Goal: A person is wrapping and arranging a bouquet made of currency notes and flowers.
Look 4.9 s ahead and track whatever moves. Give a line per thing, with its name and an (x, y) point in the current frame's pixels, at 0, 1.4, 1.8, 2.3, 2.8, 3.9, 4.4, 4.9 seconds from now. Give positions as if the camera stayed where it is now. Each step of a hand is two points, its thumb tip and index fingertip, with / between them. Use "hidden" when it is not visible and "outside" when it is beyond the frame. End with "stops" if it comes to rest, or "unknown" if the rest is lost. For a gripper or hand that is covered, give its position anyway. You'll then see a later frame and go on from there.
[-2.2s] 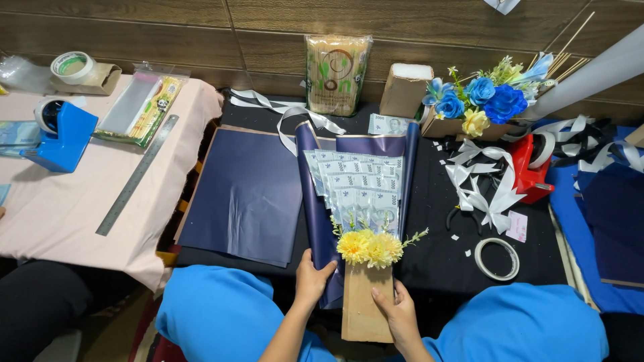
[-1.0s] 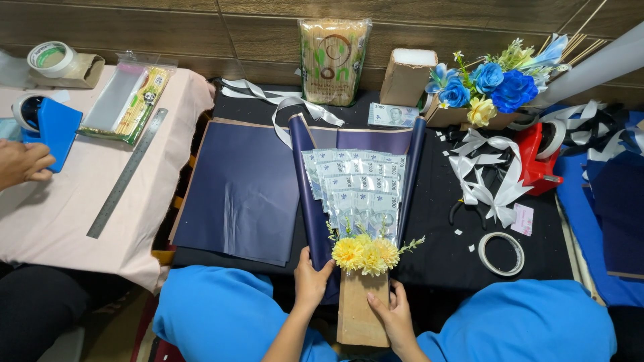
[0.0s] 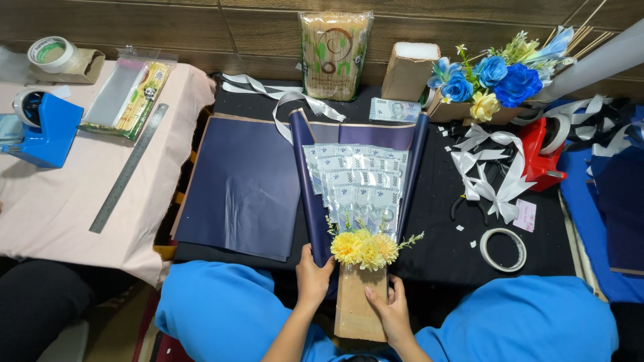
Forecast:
left hand: (331, 260)/(320, 250) (329, 274)/(321, 267) (329, 277)/(325, 272) (338, 279)/(333, 276) (342, 281)/(339, 277) (331, 274)/(335, 267) (332, 271)/(332, 271) (336, 276)/(332, 272)
right hand: (369, 291)/(383, 276) (368, 290)/(368, 293) stops

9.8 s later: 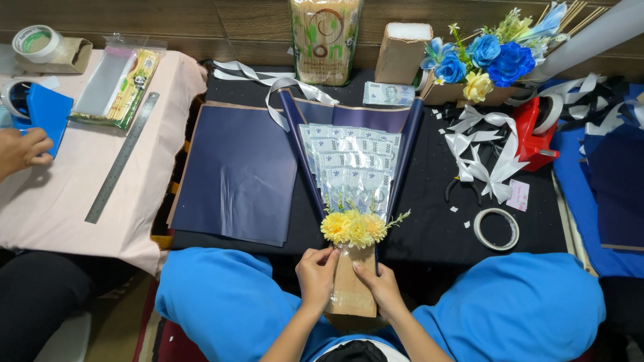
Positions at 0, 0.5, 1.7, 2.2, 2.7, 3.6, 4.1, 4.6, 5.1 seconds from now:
left hand: (338, 253)/(333, 251) (338, 253)/(334, 252) (336, 252)/(331, 252) (337, 253)/(331, 253) (337, 253)/(331, 253) (339, 253)/(332, 252) (337, 254)/(332, 250) (321, 251)/(332, 252) (325, 252)/(331, 252)
right hand: (357, 266)/(360, 270) (359, 266)/(364, 272) (547, 137)/(540, 149) (553, 146)/(548, 149) (542, 161)/(541, 161) (502, 198)/(498, 196) (345, 266)/(342, 248) (345, 260)/(347, 257) (338, 260)/(342, 255)

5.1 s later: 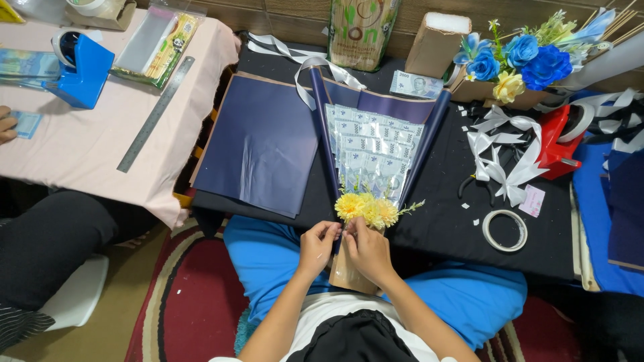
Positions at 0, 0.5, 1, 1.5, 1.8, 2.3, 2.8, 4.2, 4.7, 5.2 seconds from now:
left hand: (335, 226)/(341, 227) (336, 226)/(339, 225) (341, 228)/(340, 224) (342, 227)/(338, 226) (344, 226)/(340, 226) (341, 225)/(338, 222) (337, 231)/(340, 223) (354, 231)/(341, 224) (359, 243)/(342, 229) (358, 244)/(341, 243)
right hand: (346, 235)/(350, 231) (343, 234)/(350, 231) (347, 235)/(353, 230) (349, 235)/(355, 231) (350, 234)/(353, 229) (351, 235)/(354, 225) (362, 242)/(353, 233) (377, 242)/(392, 229) (379, 248)/(390, 231) (377, 248)/(392, 230)

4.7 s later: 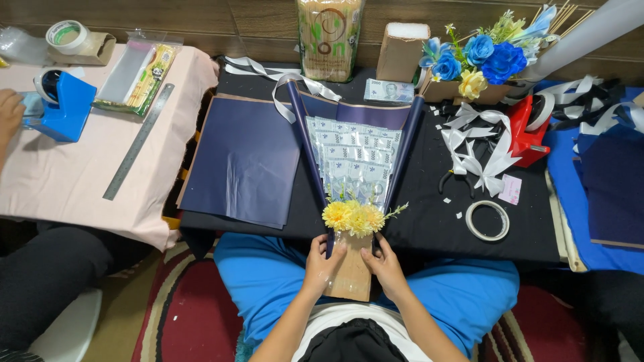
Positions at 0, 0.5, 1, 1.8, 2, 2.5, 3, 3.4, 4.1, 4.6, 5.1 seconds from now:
left hand: (344, 249)/(328, 237) (344, 250)/(329, 251) (341, 252)/(337, 251) (338, 250)/(337, 250) (338, 249)/(337, 247) (336, 250)/(335, 250) (336, 251)/(335, 250) (337, 251)/(334, 250) (339, 251)/(330, 249) (313, 246)/(329, 248) (321, 245)/(328, 251)
right hand: (364, 252)/(375, 234) (363, 252)/(376, 233) (362, 252)/(375, 234) (535, 191)/(539, 183) (548, 157)/(552, 148) (542, 137)/(538, 142) (533, 155)/(532, 151) (533, 161)/(529, 167) (349, 258)/(348, 233) (330, 251)/(330, 242) (331, 251)/(330, 242)

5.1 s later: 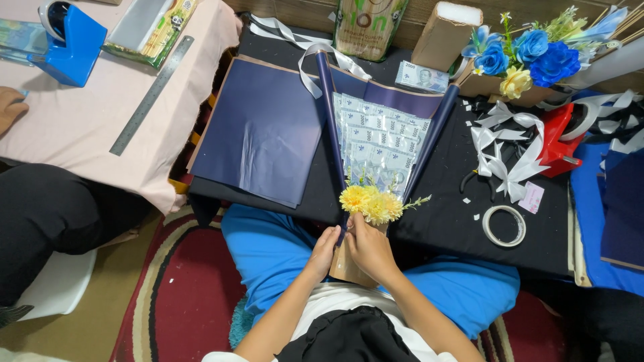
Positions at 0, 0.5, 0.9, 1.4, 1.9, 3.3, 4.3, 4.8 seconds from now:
left hand: (336, 227)/(342, 235) (337, 228)/(341, 235) (338, 228)/(341, 235) (338, 227)/(340, 234) (339, 226)/(341, 234) (340, 226)/(338, 224) (362, 249)/(351, 221) (361, 244)/(344, 227)
right hand: (351, 236)/(352, 227) (349, 234)/(352, 228) (349, 234)/(354, 227) (351, 239)/(353, 228) (354, 238)/(353, 230) (386, 244)/(399, 223) (375, 251)/(392, 225) (379, 247)/(387, 229)

